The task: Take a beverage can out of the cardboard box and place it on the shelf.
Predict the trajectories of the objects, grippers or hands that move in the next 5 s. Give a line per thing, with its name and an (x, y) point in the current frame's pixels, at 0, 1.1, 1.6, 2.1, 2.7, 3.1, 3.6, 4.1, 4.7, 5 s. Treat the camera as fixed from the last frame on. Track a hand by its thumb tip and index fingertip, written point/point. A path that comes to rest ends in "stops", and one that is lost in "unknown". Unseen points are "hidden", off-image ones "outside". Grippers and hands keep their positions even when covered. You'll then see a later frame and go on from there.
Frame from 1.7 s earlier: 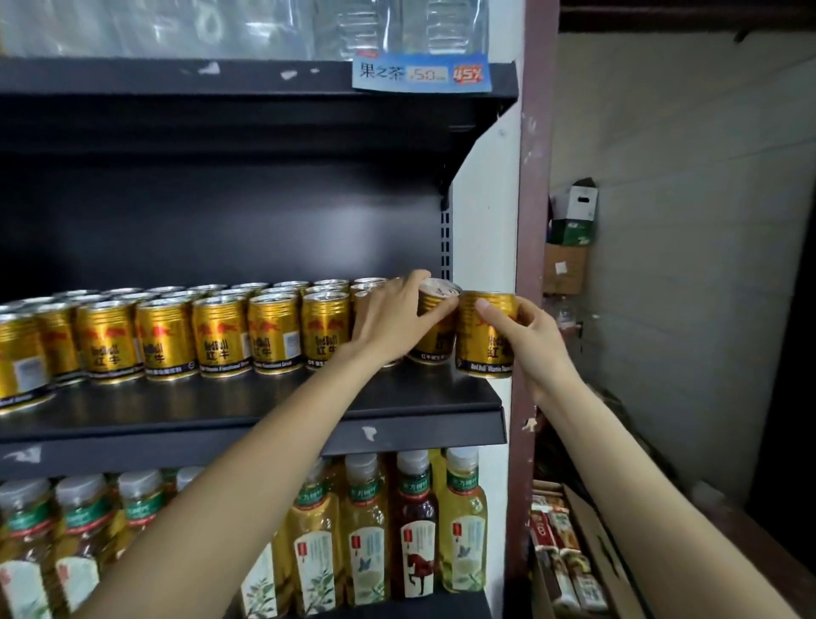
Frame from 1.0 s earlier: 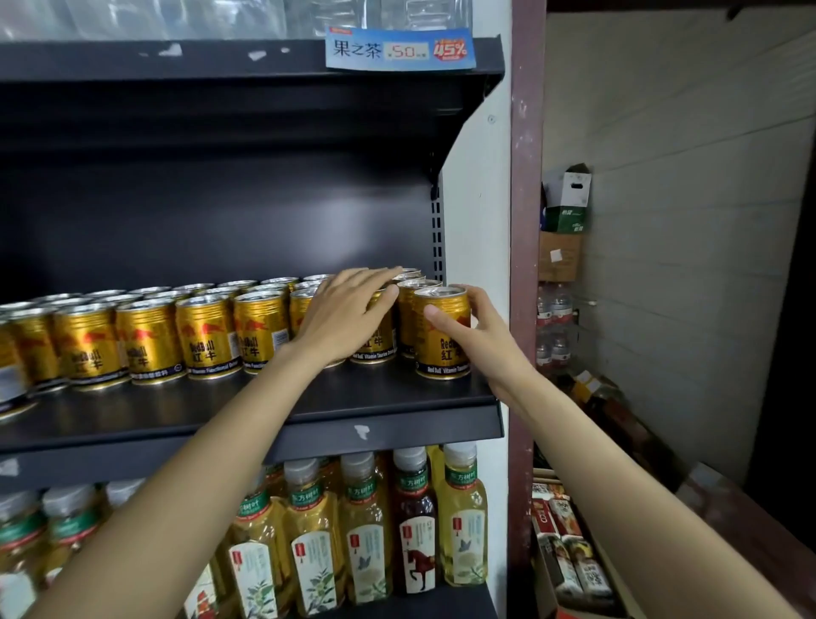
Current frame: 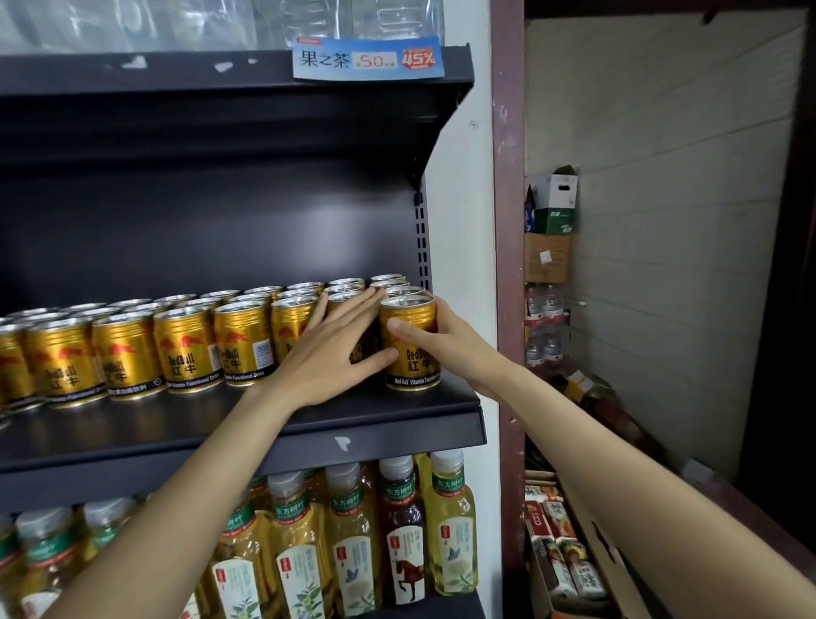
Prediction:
gold Red Bull can: hidden hidden outside outside outside outside outside outside (7, 402) outside
gold Red Bull can: hidden hidden outside outside outside outside outside outside (81, 383) (97, 386)
left hand: (399, 348)/(388, 284) (378, 341)/(353, 292) outside outside outside outside outside outside (5, 360)/(25, 353) (16, 423)/outside
right hand: (390, 323)/(399, 292) (441, 317)/(443, 271) outside outside outside outside outside outside (10, 342)/(141, 320) (51, 392)/(156, 327)

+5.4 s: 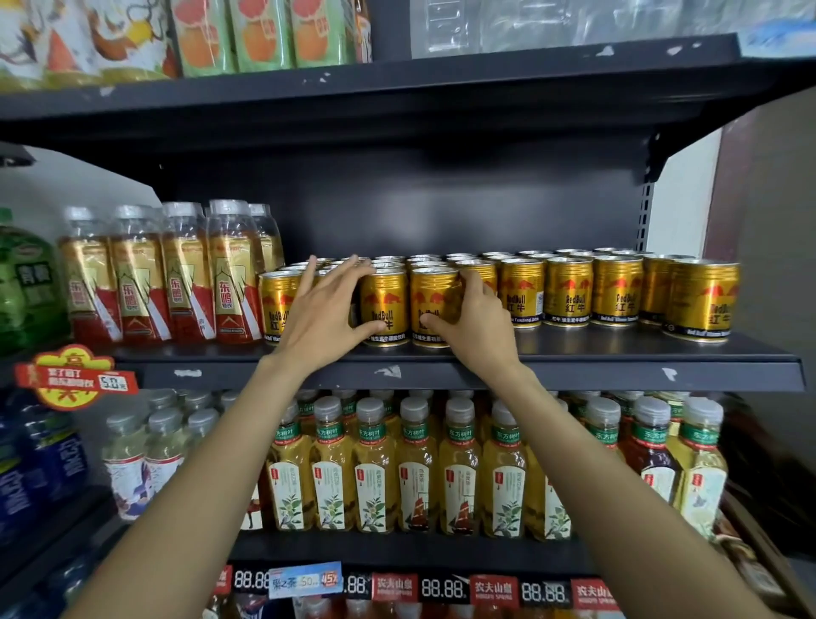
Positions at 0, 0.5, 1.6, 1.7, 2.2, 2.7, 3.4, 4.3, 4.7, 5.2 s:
gold Red Bull can: outside outside outside outside outside outside outside (499, 296) (503, 308) (489, 305)
gold Red Bull can: outside outside outside outside outside outside outside (572, 296) (555, 306) (538, 304)
left hand: (388, 321)/(371, 260) (382, 318)/(365, 255) (374, 555)/(388, 544) outside outside outside (422, 617)/(410, 585) (519, 257)/(467, 251) (523, 296)/(471, 255) (508, 319)/(464, 258)
right hand: (423, 311)/(463, 266) (418, 312)/(456, 269) (514, 562)/(509, 538) outside outside outside outside/(532, 600) (561, 250)/(570, 231) (543, 279)/(572, 254) (521, 312)/(566, 268)

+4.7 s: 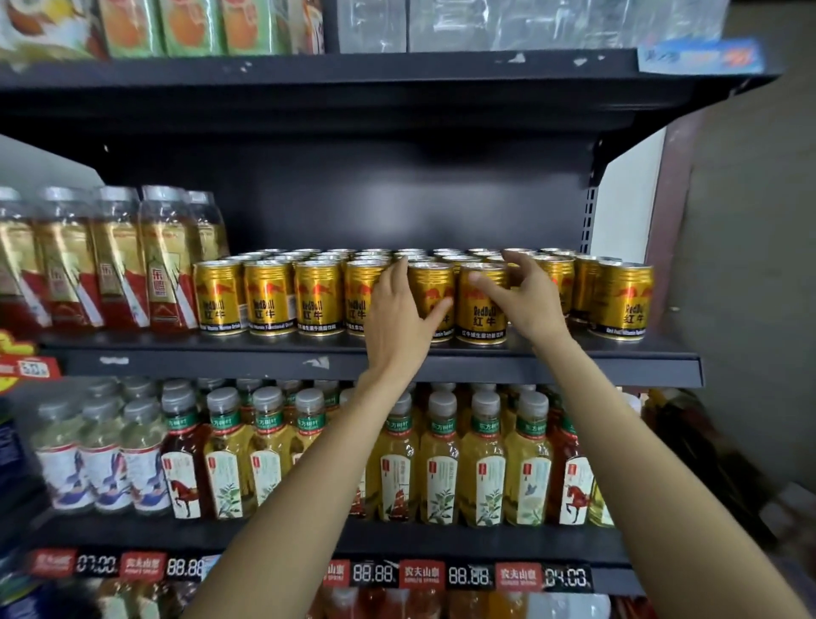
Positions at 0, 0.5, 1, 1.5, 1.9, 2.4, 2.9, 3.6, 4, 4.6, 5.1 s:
gold Red Bull can: (482, 303) (469, 300) (468, 299) (467, 298) (468, 290) stops
gold Red Bull can: outside outside outside outside outside outside outside outside outside (419, 547) (546, 306)
gold Red Bull can: outside outside outside outside outside outside outside outside outside (533, 562) (609, 300)
left hand: (451, 292)/(404, 250) (438, 314)/(398, 252) (418, 297)/(393, 258) (432, 315)/(415, 251) (432, 316)/(408, 263) outside outside outside outside (426, 512)/(414, 482) (572, 279)/(517, 245)
right hand: (469, 276)/(502, 252) (452, 307)/(499, 266) (472, 305)/(513, 256) (462, 316)/(494, 261) (481, 345)/(498, 302) outside outside outside outside (535, 515)/(523, 499) (605, 265)/(623, 243)

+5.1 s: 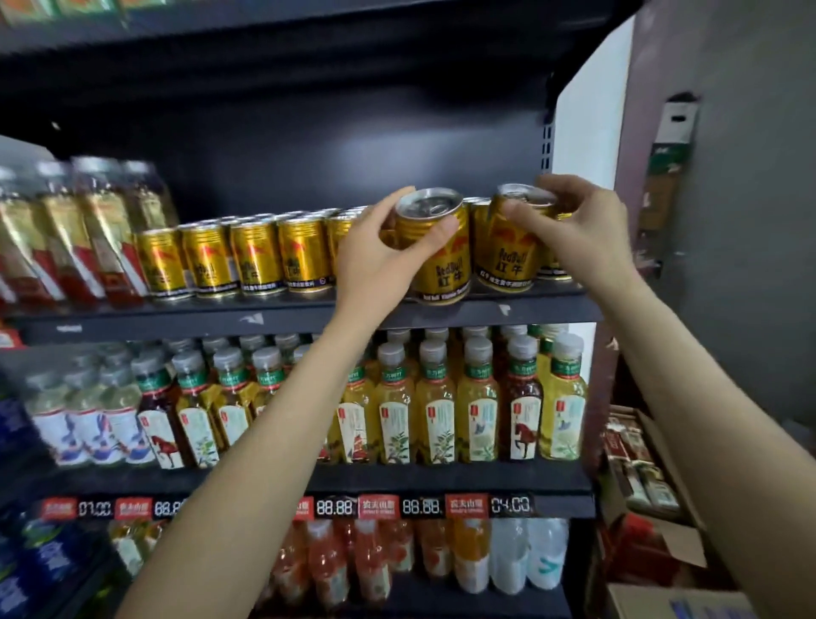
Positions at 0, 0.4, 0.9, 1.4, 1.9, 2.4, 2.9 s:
gold Red Bull can: (556, 255) (556, 255) (556, 255) (556, 255) (557, 238) stops
gold Red Bull can: (435, 246) (455, 245) stops
left hand: (455, 216)/(415, 188) (476, 212)/(426, 193) (476, 265)/(435, 195) (469, 262)/(441, 193) (469, 267)/(457, 196) (532, 238)/(523, 191) (527, 238)/(509, 194)
right hand: (501, 201)/(533, 179) (490, 208)/(521, 190) (495, 256)/(539, 213) (512, 241)/(562, 197) (543, 248)/(579, 196) stops

